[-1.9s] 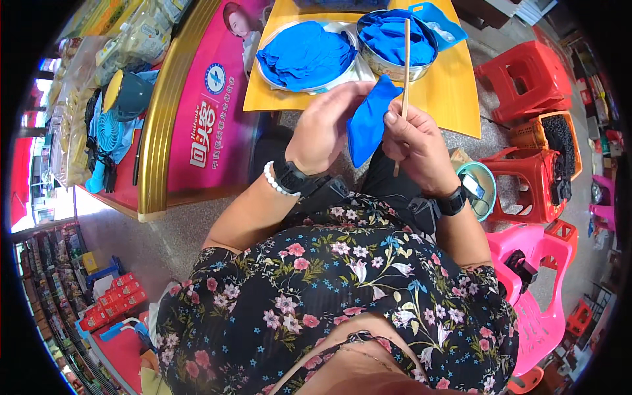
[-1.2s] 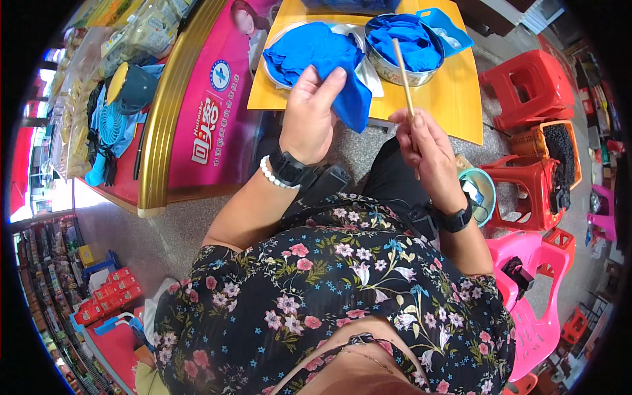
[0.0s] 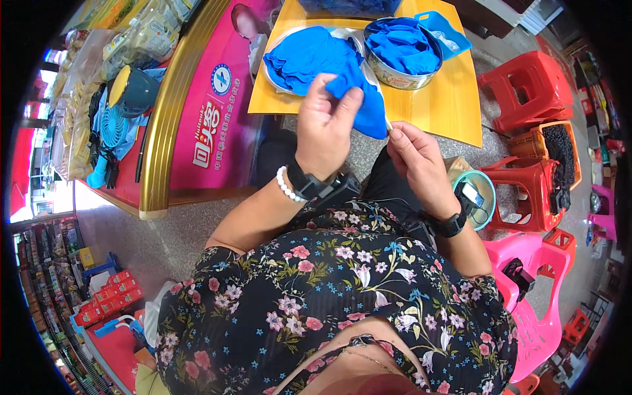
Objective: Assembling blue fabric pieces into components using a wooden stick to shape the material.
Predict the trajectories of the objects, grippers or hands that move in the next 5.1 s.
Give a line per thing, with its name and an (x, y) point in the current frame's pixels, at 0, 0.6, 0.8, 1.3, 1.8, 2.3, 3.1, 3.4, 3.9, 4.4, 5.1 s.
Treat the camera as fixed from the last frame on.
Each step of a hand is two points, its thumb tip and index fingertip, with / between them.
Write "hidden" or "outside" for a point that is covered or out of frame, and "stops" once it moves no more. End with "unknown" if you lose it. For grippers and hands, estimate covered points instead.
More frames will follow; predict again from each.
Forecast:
wooden stick: (387, 124) (387, 129) (391, 137) (386, 127) (387, 127) (387, 126) (424, 73) (419, 56) (429, 24) (428, 36) (404, 104)
blue fabric piece: (363, 105) (360, 109) (367, 114) (358, 108) (365, 109) (359, 104) (376, 100) (388, 91) (416, 58) hidden hidden
left hand: (355, 88)/(351, 85) (345, 79)/(346, 78) (351, 83)/(348, 83) (338, 73)/(344, 64) (344, 77)/(347, 76) (338, 72)/(342, 69) (370, 98)/(377, 99) (371, 114)/(369, 116) (308, 79)/(303, 65) (306, 74)/(301, 58) (279, 56)/(276, 53)
right hand: (392, 134)/(378, 139) (396, 139)/(383, 139) (395, 141)/(381, 146) (391, 132)/(377, 136) (390, 136)/(371, 143) (391, 133)/(380, 144) (406, 85)/(402, 85) (403, 77)/(403, 76) (431, 47)/(436, 41) (430, 52)/(430, 54) (417, 117)/(416, 112)

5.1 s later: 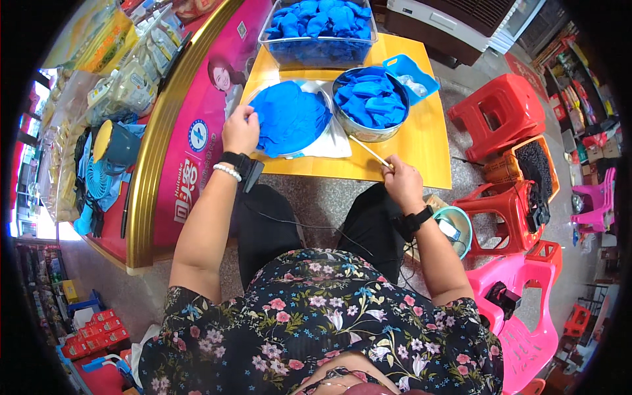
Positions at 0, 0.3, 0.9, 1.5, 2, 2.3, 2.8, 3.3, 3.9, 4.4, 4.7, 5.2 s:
wooden stick: (374, 155) (382, 150) (383, 141) (389, 143) (391, 144) (393, 143) (380, 129) (334, 114) (363, 115) (356, 121) (355, 133) (352, 135)
blue fabric piece: hidden hidden (272, 114) (276, 126) (271, 121) (264, 112) (260, 110) (302, 119) (331, 126) (334, 158) (315, 156) (322, 176)
left hand: (254, 112)/(251, 109) (249, 111)/(249, 108) (254, 118)/(252, 113) (260, 127)/(259, 122) (259, 123)/(257, 122) (249, 111)/(248, 110) (245, 104)/(245, 104) (285, 115)/(286, 108) (269, 112)/(256, 101) (335, 165)/(324, 149) (309, 153)/(311, 145) (320, 167)/(319, 158)
right hand: (387, 167)/(386, 162) (388, 162)/(391, 163) (383, 156)/(385, 162) (385, 159)/(383, 163) (385, 162)/(384, 166) (386, 159)/(384, 163) (373, 152)/(373, 162) (311, 119)/(318, 124) (335, 123)/(347, 133) (321, 143)/(324, 150) (321, 158)/(339, 171) (320, 158)/(342, 170)

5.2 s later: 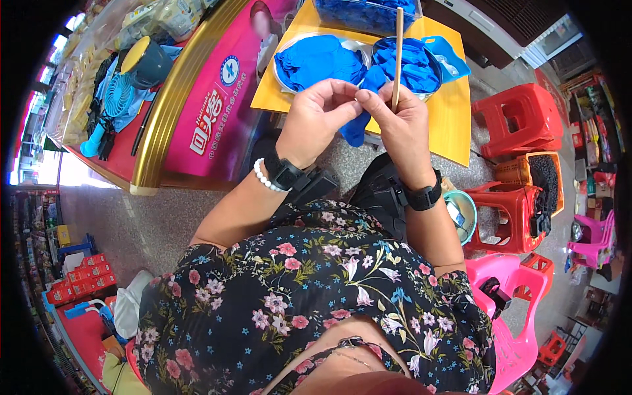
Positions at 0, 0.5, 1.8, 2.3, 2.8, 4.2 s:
wooden stick: (397, 79) (404, 82) (351, 95) (404, 83) (370, 75) (422, 87)
blue fabric piece: (361, 112) (360, 118) (344, 105) (345, 119) (355, 120) (384, 117)
left hand: (360, 103)/(360, 96) (352, 95)/(362, 93) (353, 93)/(348, 77) (361, 98)/(361, 89) (346, 107)/(357, 93) (372, 116)/(379, 112)
right hand: (364, 93)/(381, 110) (378, 89)/(378, 106) (343, 119)/(350, 122) (365, 99)/(368, 96) (360, 107)/(364, 108) (390, 89)/(391, 94)

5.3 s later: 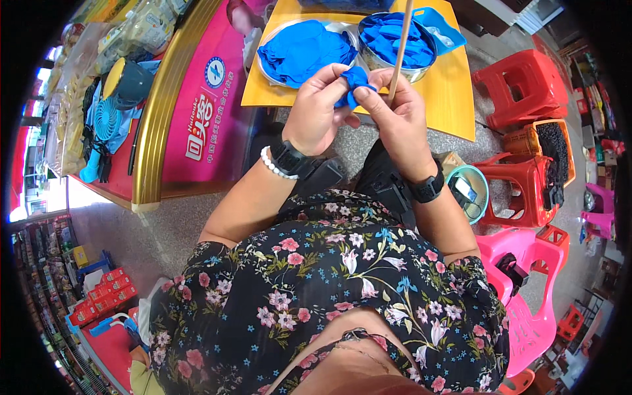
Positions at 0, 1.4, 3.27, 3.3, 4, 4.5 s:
wooden stick: (399, 63) (402, 68) (399, 61) (400, 61) (375, 82) (399, 68)
blue fabric piece: (354, 85) (363, 75) (363, 83) (363, 84) (339, 79) (350, 93)
left hand: (344, 76)/(351, 77) (353, 75)/(350, 71) (358, 87)/(359, 80) (357, 88)/(358, 78) (342, 67)/(333, 67) (338, 74)/(345, 65)
right hand: (361, 91)/(367, 90) (368, 87)/(378, 91) (373, 83)/(374, 77) (371, 84)/(372, 78) (342, 110)/(346, 102) (374, 78)/(366, 85)

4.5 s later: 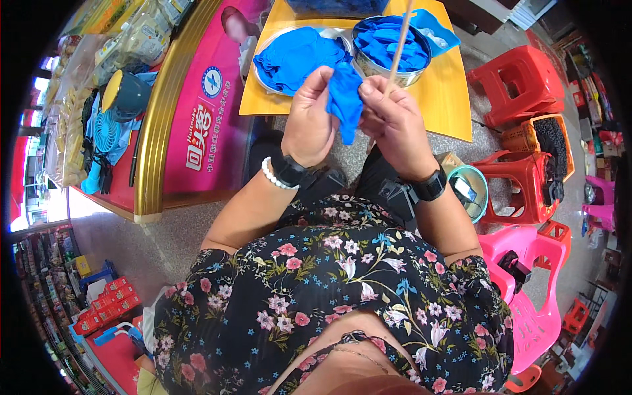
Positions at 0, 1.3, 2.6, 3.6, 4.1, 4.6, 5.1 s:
wooden stick: (393, 73) (401, 74) (421, 70) (404, 80) (405, 79) (408, 77) (384, 85)
blue fabric piece: (346, 101) (347, 110) (371, 105) (360, 98) (362, 100) (350, 83) (338, 71)
left hand: (333, 82)/(340, 73) (350, 90)/(340, 88) (356, 101)/(364, 95) (377, 132)/(379, 134) (374, 129)/(367, 143) (358, 98)/(365, 102) (343, 87)/(352, 66)
right hand: (369, 85)/(361, 92) (374, 88)/(366, 93) (395, 77)/(394, 83) (377, 91)/(371, 95) (376, 87)/(372, 93) (383, 86)/(374, 90) (353, 108)/(354, 116)

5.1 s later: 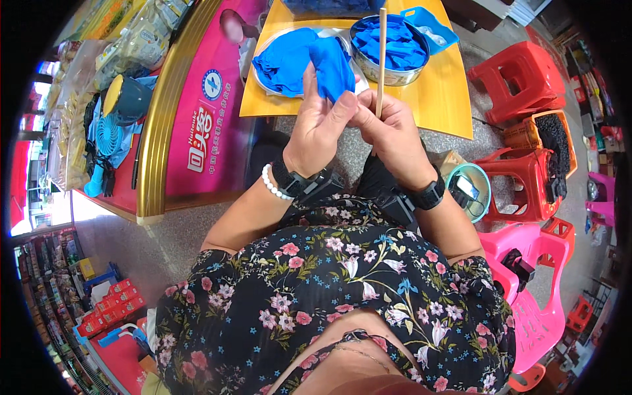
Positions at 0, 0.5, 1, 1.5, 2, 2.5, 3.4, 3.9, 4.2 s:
wooden stick: (380, 83) (407, 68) (399, 68) (417, 71) (404, 71) (416, 72) (351, 106) (363, 101) (369, 95)
blue fabric piece: (333, 71) (351, 92) (351, 76) (352, 94) (349, 85) (356, 89) (308, 68) (340, 76) (343, 74)
left hand: (339, 87)/(347, 66) (344, 90)/(359, 77) (337, 83)/(352, 62) (345, 95)/(361, 79) (333, 72)/(357, 69) (315, 67)/(342, 72) (282, 53)/(304, 53) (335, 72)/(322, 95) (337, 73)/(329, 90)
right hand: (349, 108)/(351, 116) (367, 89)/(367, 91) (356, 94)/(363, 93) (371, 86)/(379, 88) (362, 95)/(368, 91) (397, 69)/(387, 74) (377, 132)/(365, 118) (371, 116)/(354, 105) (376, 116)/(360, 106)

